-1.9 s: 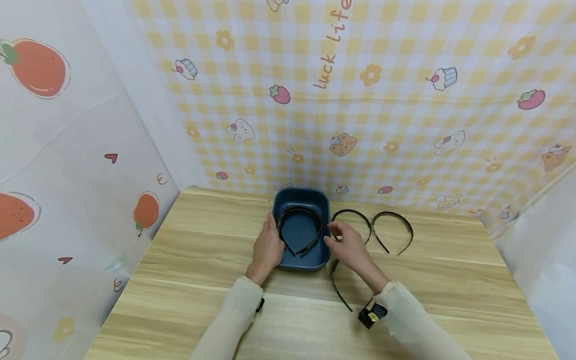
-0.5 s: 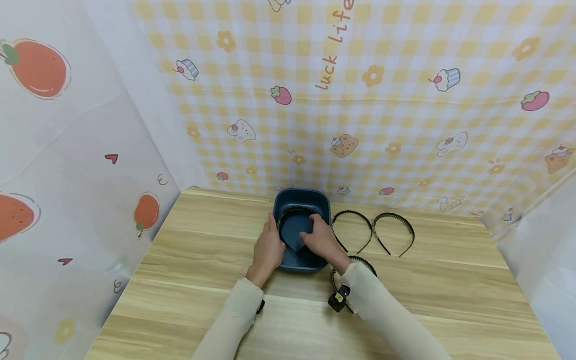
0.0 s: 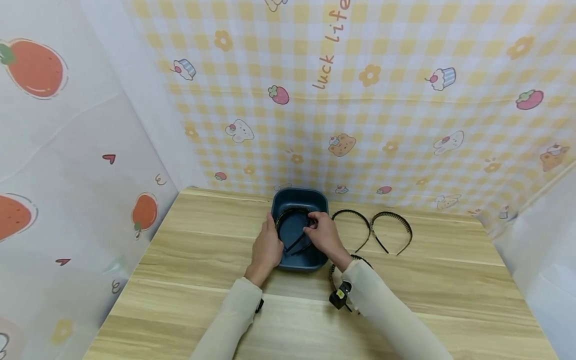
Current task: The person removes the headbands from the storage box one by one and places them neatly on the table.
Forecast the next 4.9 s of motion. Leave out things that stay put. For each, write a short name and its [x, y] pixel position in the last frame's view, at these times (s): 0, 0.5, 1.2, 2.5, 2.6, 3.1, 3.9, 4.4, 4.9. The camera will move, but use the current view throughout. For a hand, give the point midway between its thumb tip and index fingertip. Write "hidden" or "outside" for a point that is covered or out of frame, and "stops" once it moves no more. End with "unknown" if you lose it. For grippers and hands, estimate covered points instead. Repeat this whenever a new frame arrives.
plain black headband: [296, 228] [296, 229] [299, 231] [326, 226] [329, 226] [347, 228] [372, 229] [393, 229] [418, 226]
right hand: [302, 222] [305, 224] [311, 225] [342, 222] [346, 222] [360, 224] [391, 226] [413, 227] [438, 227]

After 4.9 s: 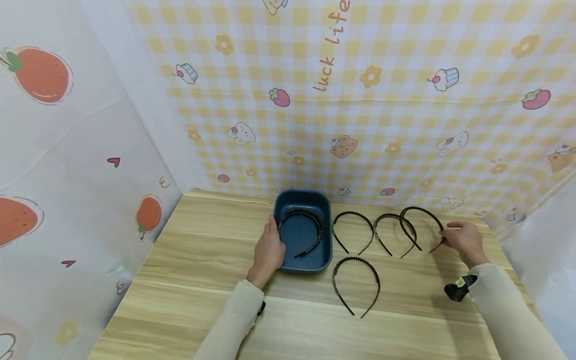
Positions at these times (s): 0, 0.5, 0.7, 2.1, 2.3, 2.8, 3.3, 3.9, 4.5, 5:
plain black headband: [422, 228] [438, 236] [442, 238] [440, 243] stops
right hand: [443, 229] [459, 241] [463, 243] [416, 214] [392, 213] [352, 214] [323, 215] [307, 224] [307, 220] [312, 215]

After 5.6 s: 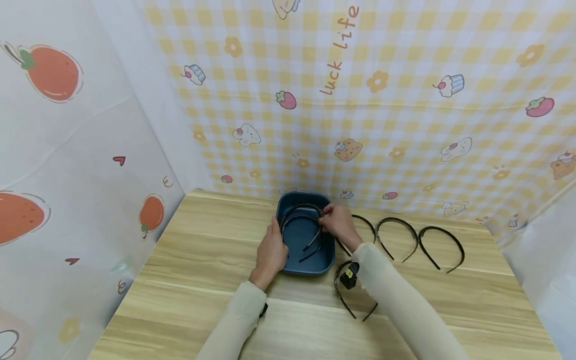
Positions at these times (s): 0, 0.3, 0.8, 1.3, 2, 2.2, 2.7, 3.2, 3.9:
large dark toothed headband: [302, 225] [306, 224] [334, 229] [369, 246] [401, 273] [406, 278] [416, 290] [414, 294] [411, 296]
right hand: [318, 217] [326, 212] [356, 218] [391, 239] [424, 267] [430, 273] [439, 284] [439, 289] [436, 290]

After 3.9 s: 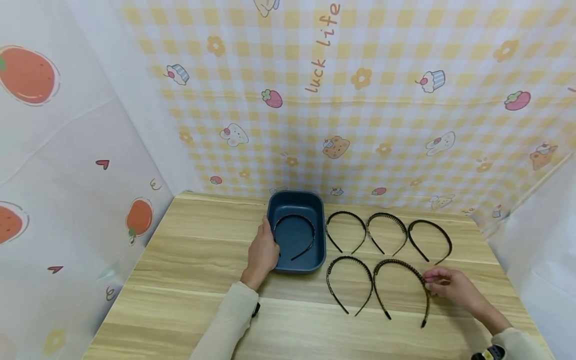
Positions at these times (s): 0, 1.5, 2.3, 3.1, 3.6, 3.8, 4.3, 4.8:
thin black headband: [294, 236] [294, 236] [294, 236] [289, 229] [288, 226] [289, 226] [300, 227] [319, 229]
right hand: [424, 283] [321, 232] [299, 226] [296, 221] [296, 218] [300, 221] [314, 218] [338, 219]

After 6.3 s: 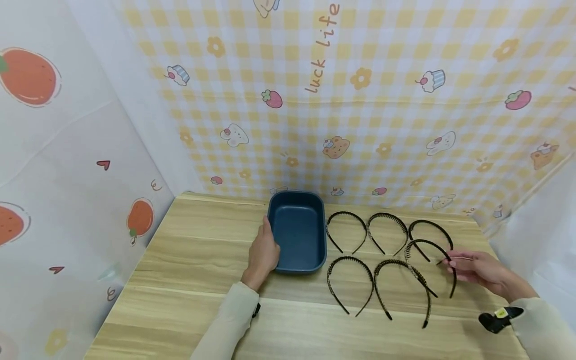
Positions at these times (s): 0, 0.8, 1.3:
thin black headband: [430, 266] [457, 290] [455, 293]
right hand: [451, 260] [478, 286] [478, 289]

